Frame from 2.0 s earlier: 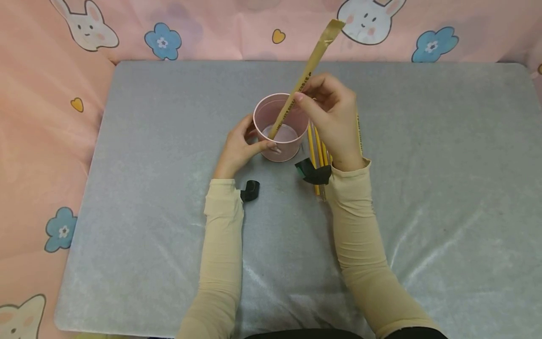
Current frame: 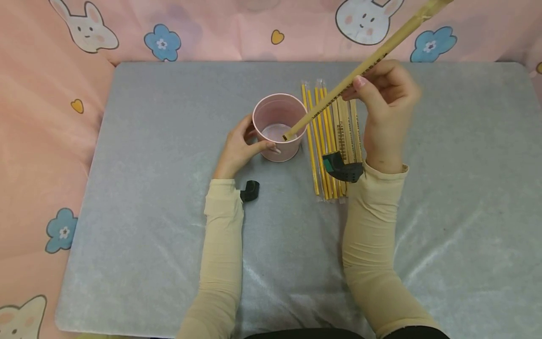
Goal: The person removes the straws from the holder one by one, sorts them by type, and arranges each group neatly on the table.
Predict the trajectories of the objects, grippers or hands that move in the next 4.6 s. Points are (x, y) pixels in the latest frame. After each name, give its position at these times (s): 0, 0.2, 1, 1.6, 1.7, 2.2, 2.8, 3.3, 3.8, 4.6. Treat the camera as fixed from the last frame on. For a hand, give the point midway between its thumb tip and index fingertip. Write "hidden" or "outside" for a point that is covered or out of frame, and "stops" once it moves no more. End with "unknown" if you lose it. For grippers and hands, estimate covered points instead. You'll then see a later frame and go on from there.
straw in brown paper wrapper: (357, 73) (371, 74) (423, 75) (410, 94) (406, 96) (388, 122) (375, 135) (370, 140) (364, 145) (363, 145)
right hand: (363, 79) (381, 76) (431, 77) (419, 89) (416, 92) (396, 113) (382, 123) (377, 126) (371, 131) (368, 132)

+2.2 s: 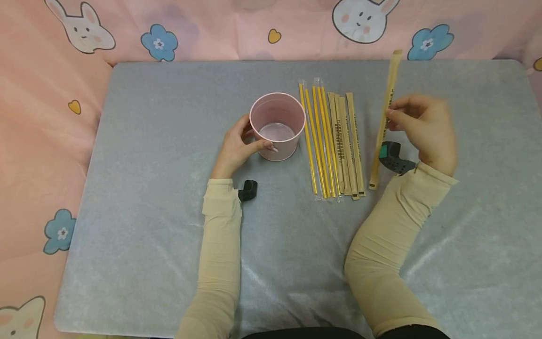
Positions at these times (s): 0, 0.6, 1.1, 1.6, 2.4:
straw in brown paper wrapper: (384, 121) (373, 134) (367, 139) (362, 144) (360, 144)
right hand: (393, 111) (379, 122) (375, 125) (368, 130) (365, 131)

